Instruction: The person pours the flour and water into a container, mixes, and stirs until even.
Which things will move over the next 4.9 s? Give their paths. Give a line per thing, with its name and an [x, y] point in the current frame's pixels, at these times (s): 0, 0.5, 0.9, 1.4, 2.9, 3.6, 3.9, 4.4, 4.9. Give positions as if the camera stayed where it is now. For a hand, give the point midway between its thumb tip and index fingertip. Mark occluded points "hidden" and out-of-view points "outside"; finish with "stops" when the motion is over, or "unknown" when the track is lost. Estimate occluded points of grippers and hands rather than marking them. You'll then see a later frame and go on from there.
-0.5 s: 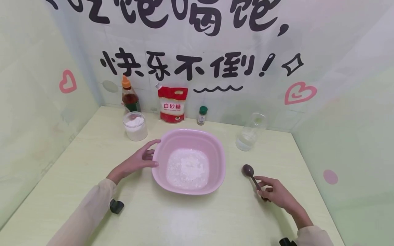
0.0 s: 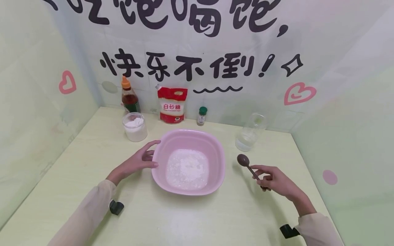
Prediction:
dark brown spoon: [252, 172] [234, 159] [216, 156] [207, 157] [203, 171] [194, 159] [201, 173] [202, 151] [199, 172]
right hand: [255, 175] [238, 164] [222, 158] [211, 155] [214, 166] [206, 160] [211, 167] [213, 153] [210, 167]

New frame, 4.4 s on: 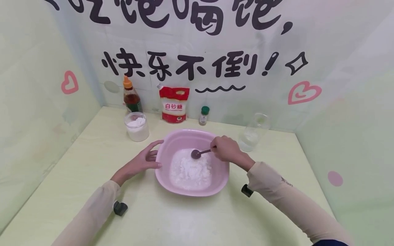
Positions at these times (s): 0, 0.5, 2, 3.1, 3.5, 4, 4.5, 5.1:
dark brown spoon: [204, 152] [201, 172] [207, 156] [209, 149] [194, 162] [210, 154] [201, 163] [208, 153]
right hand: [215, 154] [212, 168] [221, 153] [221, 148] [206, 159] [220, 152] [212, 163] [219, 153]

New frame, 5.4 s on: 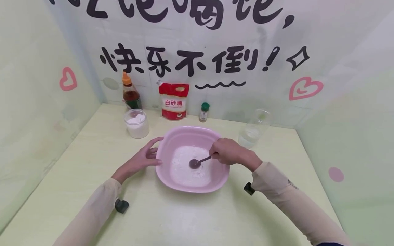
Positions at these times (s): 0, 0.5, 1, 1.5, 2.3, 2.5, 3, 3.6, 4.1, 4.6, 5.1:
dark brown spoon: [203, 160] [212, 164] [197, 165] [212, 151] [208, 158] [203, 152] [186, 168] [202, 146] [199, 168] [207, 145] [198, 171]
right hand: [215, 160] [224, 160] [208, 165] [222, 151] [220, 154] [214, 151] [197, 164] [215, 146] [210, 162] [218, 145] [210, 165]

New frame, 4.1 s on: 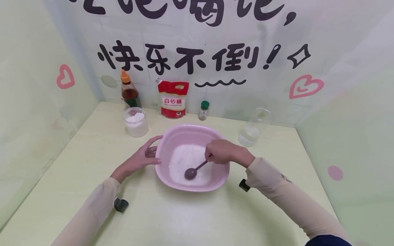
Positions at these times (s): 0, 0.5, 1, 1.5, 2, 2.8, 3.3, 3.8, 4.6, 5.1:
dark brown spoon: [199, 167] [207, 144] [198, 171] [210, 145] [192, 167] [197, 159] [211, 156] [190, 170] [196, 163] [210, 163]
right hand: [210, 161] [218, 144] [210, 164] [221, 144] [203, 163] [208, 159] [222, 154] [203, 164] [207, 161] [222, 159]

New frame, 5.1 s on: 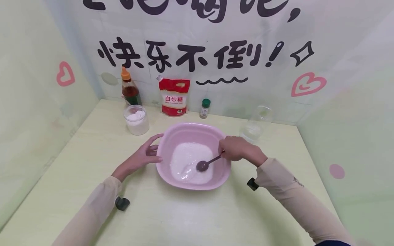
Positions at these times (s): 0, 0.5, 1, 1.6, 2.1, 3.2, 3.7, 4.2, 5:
dark brown spoon: [211, 161] [197, 152] [199, 169] [198, 147] [195, 170] [192, 167] [211, 148] [196, 156] [208, 141]
right hand: [223, 158] [207, 151] [211, 164] [208, 147] [208, 166] [203, 163] [225, 146] [206, 154] [221, 140]

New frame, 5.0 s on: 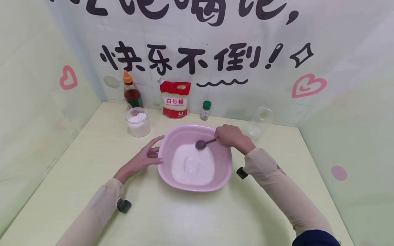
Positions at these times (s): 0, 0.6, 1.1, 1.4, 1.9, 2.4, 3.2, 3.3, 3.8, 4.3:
dark brown spoon: [209, 142] [189, 151] [209, 169] [212, 152] [189, 169] [213, 160] [210, 153] [206, 151] [190, 169] [215, 151]
right hand: [222, 141] [197, 151] [218, 161] [224, 149] [200, 165] [224, 158] [223, 151] [219, 150] [201, 166] [227, 149]

